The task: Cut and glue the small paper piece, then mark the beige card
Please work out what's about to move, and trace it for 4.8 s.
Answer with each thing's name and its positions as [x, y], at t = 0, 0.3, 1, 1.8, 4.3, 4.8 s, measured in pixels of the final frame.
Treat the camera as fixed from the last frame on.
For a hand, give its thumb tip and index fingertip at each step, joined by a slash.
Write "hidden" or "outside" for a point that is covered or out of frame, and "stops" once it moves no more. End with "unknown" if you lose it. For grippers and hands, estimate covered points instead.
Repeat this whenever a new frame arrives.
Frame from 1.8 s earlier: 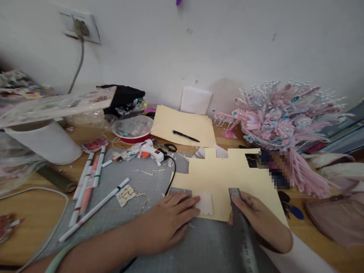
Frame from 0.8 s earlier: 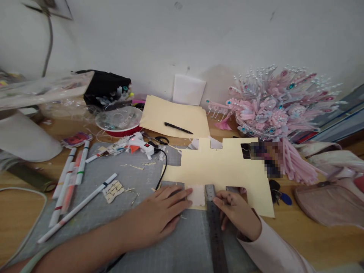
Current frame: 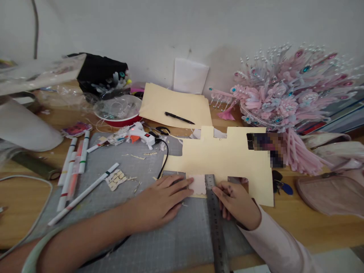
steel ruler: [216, 225] [216, 224] [235, 219] [234, 217] [215, 227] [212, 223]
small white scalloped paper piece: [197, 184] [197, 185] [184, 186] [180, 183] [163, 170] [163, 170]
beige card with cut-out notches: [220, 162] [220, 162] [220, 162] [210, 154] [213, 145] [198, 155]
left hand: [178, 204]/[193, 194] [183, 209]/[198, 192] [177, 197]/[186, 176] [174, 194]/[183, 178] [200, 212]/[207, 188] [202, 219]/[211, 199]
right hand: [210, 187]/[218, 199] [211, 187]/[218, 200] [238, 186]/[241, 197] [236, 169]/[236, 177] [226, 168]/[223, 165] [183, 124]/[184, 120]

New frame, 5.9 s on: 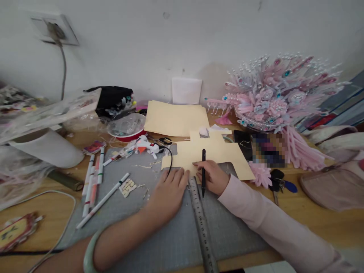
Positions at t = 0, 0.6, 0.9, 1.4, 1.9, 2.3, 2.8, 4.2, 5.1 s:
steel ruler: [202, 224] [199, 222] [194, 210] [194, 210] [194, 210] [194, 207] [194, 216] [190, 214] [190, 215]
black dual-tip pen: [204, 172] [210, 170] [213, 176] [213, 175] [215, 159] [214, 160] [217, 160] [215, 164] [211, 165]
black pen cap: hidden hidden [194, 177] [189, 170] [177, 171] [181, 167] stops
left hand: [183, 186]/[189, 174] [200, 214]/[203, 201] [191, 189]/[192, 186] [195, 183]/[190, 204] [175, 186]/[172, 187] [192, 210]/[195, 186] [190, 219]/[196, 192] [192, 218]/[193, 181] [192, 221]/[193, 184]
right hand: [199, 174]/[195, 170] [204, 168]/[197, 165] [203, 175]/[197, 183] [216, 168]/[209, 176] [210, 158]/[204, 166] [206, 159]/[201, 168] [209, 157]/[204, 166] [204, 166]/[204, 165] [203, 167]/[200, 165]

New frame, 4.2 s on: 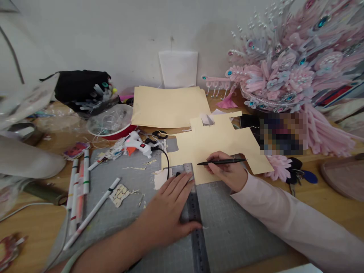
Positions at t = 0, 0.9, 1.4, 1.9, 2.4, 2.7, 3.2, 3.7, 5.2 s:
black dual-tip pen: [221, 162] [216, 164] [216, 164] [215, 171] [217, 179] [219, 182] [219, 183] [220, 184] [234, 154]
left hand: [198, 226]/[196, 182] [198, 229]/[195, 186] [196, 228]/[194, 193] stops
right hand: [208, 164]/[207, 162] [207, 166]/[202, 163] [206, 167]/[202, 163] [206, 171]/[200, 168] [206, 179]/[201, 177] [207, 183]/[202, 181] [207, 185]/[203, 184] [208, 185]/[203, 184] [221, 154]/[218, 155]

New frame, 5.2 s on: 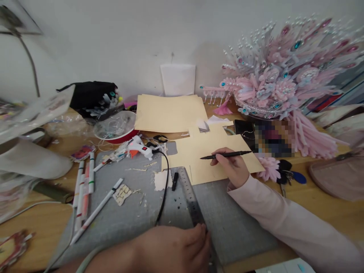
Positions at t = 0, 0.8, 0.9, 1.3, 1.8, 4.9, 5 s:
steel ruler: [197, 216] [212, 224] [214, 224] [209, 218] [216, 210] [217, 183] [217, 183]
black dual-tip pen: [226, 155] [230, 200] [226, 208] [212, 213] [218, 209] [223, 95] [221, 98]
pink pipe-cleaner flower with pearls: [269, 168] [269, 168] [269, 168] [269, 168] [269, 168] [269, 168] [254, 154]
left hand: [199, 270]/[210, 253] outside/[244, 263] outside/[243, 271] [196, 272]/[199, 260] [178, 203]/[181, 202] [187, 190]/[186, 185] [186, 190]/[186, 186]
right hand: [215, 155]/[212, 156] [221, 197]/[216, 195] [219, 210]/[216, 204] [213, 216]/[207, 209] [224, 206]/[213, 206] [212, 100]/[216, 100] unknown

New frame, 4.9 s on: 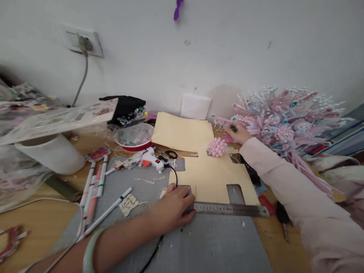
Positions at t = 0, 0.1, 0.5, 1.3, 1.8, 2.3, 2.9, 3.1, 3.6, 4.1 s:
black dual-tip pen: [234, 129] [231, 130] [222, 135] [222, 208] [226, 208] stops
pink pipe-cleaner flower with pearls: [217, 147] [216, 145] [215, 138] [214, 143] stops
left hand: [193, 212]/[193, 207] [193, 212]/[192, 208] [193, 212]/[191, 208] [194, 212]/[192, 205] [194, 212]/[194, 206] [195, 215]/[194, 210] [194, 220]/[201, 209] [195, 221]/[201, 210] [194, 221]/[200, 210] [191, 217]/[198, 215]

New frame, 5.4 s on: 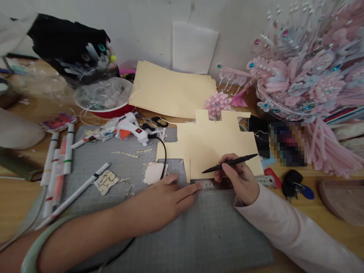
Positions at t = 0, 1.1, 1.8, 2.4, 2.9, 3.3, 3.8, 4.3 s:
black dual-tip pen: [230, 163] [221, 169] [219, 171] [219, 172] [227, 171] [234, 170] [236, 169] [253, 165]
right hand: [222, 163]/[220, 164] [211, 173]/[212, 170] [210, 175]/[210, 172] [209, 176]/[209, 175] [216, 174]/[217, 174] [224, 173]/[223, 174] [226, 173]/[225, 173] [237, 167]/[236, 163]

